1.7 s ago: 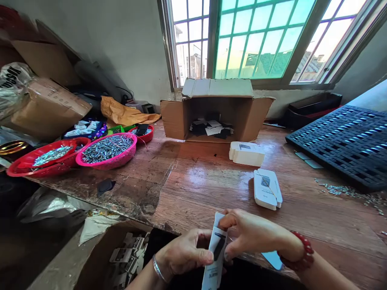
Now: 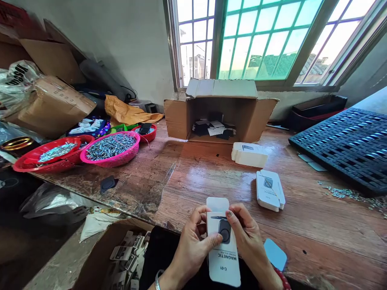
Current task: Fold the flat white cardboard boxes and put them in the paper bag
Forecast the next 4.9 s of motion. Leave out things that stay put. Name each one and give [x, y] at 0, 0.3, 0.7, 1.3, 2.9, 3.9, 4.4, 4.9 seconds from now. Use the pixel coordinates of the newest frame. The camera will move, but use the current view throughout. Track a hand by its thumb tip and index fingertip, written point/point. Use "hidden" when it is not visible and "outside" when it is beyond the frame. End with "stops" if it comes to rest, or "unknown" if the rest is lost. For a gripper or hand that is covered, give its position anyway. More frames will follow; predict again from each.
white printed cardboard box: [222, 241] [220, 247] [216, 250] [219, 259] hidden hidden hidden hidden
stack of flat white boxes: [270, 189] [270, 189] [270, 189] [270, 189] [268, 189] [275, 187] [269, 204] [234, 192]
left hand: [224, 237]/[214, 214] [223, 235]/[214, 218] [219, 237]/[206, 211] [221, 251]/[213, 217] [146, 241]/[142, 245] [277, 191]/[276, 191] [253, 209]/[250, 201] [211, 188]/[222, 184]
right hand: [227, 212]/[227, 218] [226, 210]/[223, 206] [220, 225]/[219, 224] [223, 228]/[220, 232] [273, 193]/[277, 196] [288, 198]/[292, 199] [317, 200]/[313, 200] [287, 193]/[297, 203]

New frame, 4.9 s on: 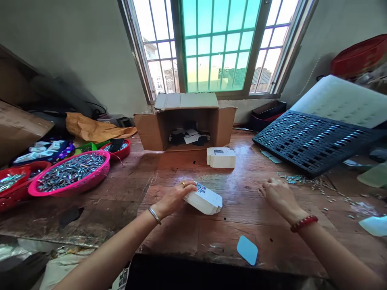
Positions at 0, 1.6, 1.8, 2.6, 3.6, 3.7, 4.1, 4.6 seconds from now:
stack of flat white boxes: [203, 198] [199, 192] [197, 191] [192, 195] [193, 199] [194, 197] [193, 213] [194, 192]
left hand: [187, 197]/[197, 191] [197, 193]/[197, 191] [197, 193]/[197, 192] [192, 185]/[196, 193] [197, 192]/[195, 190] [194, 190]/[192, 187] [194, 215]/[197, 198] [198, 191]/[190, 180]
right hand: [253, 188]/[261, 196] [203, 187]/[204, 194] unknown

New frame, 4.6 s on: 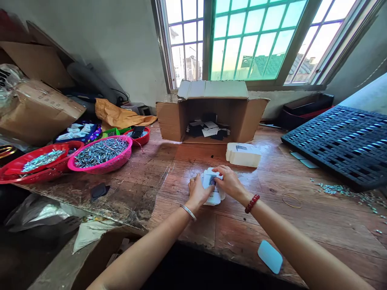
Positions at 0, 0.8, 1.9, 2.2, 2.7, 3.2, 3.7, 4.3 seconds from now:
white printed cardboard box: hidden [211, 212] [199, 248] [197, 252] [196, 242] [199, 284] [197, 283] outside
left hand: [217, 187]/[208, 174] [212, 213]/[221, 194] [198, 257]/[203, 244] [192, 246]/[199, 243] [195, 243]/[180, 217] [201, 284]/[191, 256] [198, 273]/[191, 245] [202, 282]/[193, 251]
right hand: [216, 179]/[210, 175] [208, 193]/[216, 196] [194, 248]/[194, 249] [198, 239]/[198, 253] [199, 233]/[199, 218] [198, 255]/[202, 256] [201, 246]/[198, 235] [203, 250]/[198, 257]

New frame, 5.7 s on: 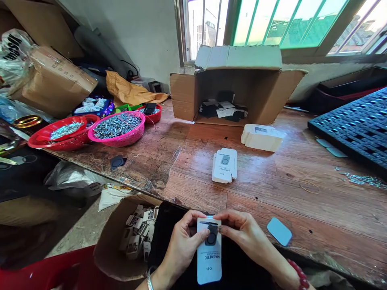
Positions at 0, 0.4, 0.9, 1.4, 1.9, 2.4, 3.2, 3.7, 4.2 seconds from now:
white printed cardboard box: [209, 250] [177, 243] hidden hidden hidden hidden hidden hidden hidden
white printed cardboard box: hidden hidden hidden [211, 188] [207, 202] [215, 208] [242, 204] [267, 217] [264, 212]
white printed cardboard box: hidden hidden hidden hidden hidden hidden hidden [239, 202] [238, 193]
left hand: [211, 231]/[205, 222] [184, 220]/[179, 212] [150, 210]/[144, 213] [197, 172]/[224, 184] [203, 184]/[224, 199] [209, 186]/[231, 199] [253, 204]/[246, 184] [263, 206]/[246, 181] [261, 215]/[235, 169]
right hand: [213, 226]/[209, 223] [205, 220]/[197, 209] [224, 178]/[221, 176] [223, 211]/[213, 208] [212, 208]/[212, 194] [225, 202]/[228, 192] [252, 203]/[261, 208] [265, 197]/[279, 211] [260, 194]/[287, 213]

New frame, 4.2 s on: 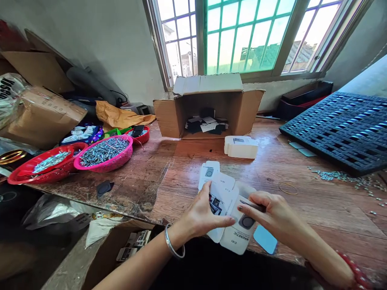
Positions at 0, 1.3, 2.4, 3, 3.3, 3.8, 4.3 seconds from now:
white printed cardboard box: [242, 221] [241, 236] [228, 208] [225, 210] [225, 211] [217, 219] [233, 218]
white printed cardboard box: [219, 205] [216, 224] [208, 206] [203, 211] [202, 210] [201, 209] [200, 207]
left hand: [238, 224]/[217, 181] [225, 206]/[233, 211] [225, 228]/[199, 187] [210, 209]/[215, 189] [209, 209]/[219, 196] [209, 216]/[211, 194] [195, 206]/[204, 200]
right hand: [236, 204]/[262, 219] [238, 208]/[245, 217] [220, 215]/[220, 196] [214, 216]/[215, 198] [217, 219]/[214, 208] [206, 213]/[207, 192] [223, 207]/[214, 195]

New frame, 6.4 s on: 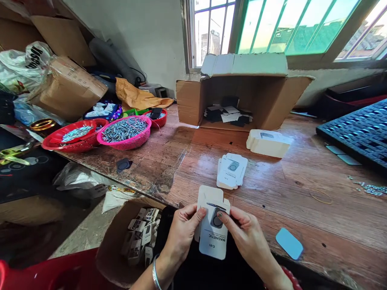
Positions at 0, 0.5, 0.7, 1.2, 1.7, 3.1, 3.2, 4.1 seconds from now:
white printed cardboard box: [213, 222] [213, 244] [216, 248] [212, 270] [213, 278] [215, 280] [214, 280] [186, 256]
left hand: [208, 208]/[212, 209] [216, 246]/[197, 214] [217, 252]/[205, 221] [217, 264]/[202, 256] [219, 266]/[204, 233] [218, 260]/[207, 250] [216, 256]/[205, 250] [187, 234]/[187, 221]
right hand: [217, 212]/[216, 223] [223, 233]/[224, 215] [222, 230]/[218, 221] [217, 246]/[214, 228] [216, 248]/[215, 258] [220, 255]/[215, 240] [219, 252]/[217, 248] [217, 223]/[214, 218]

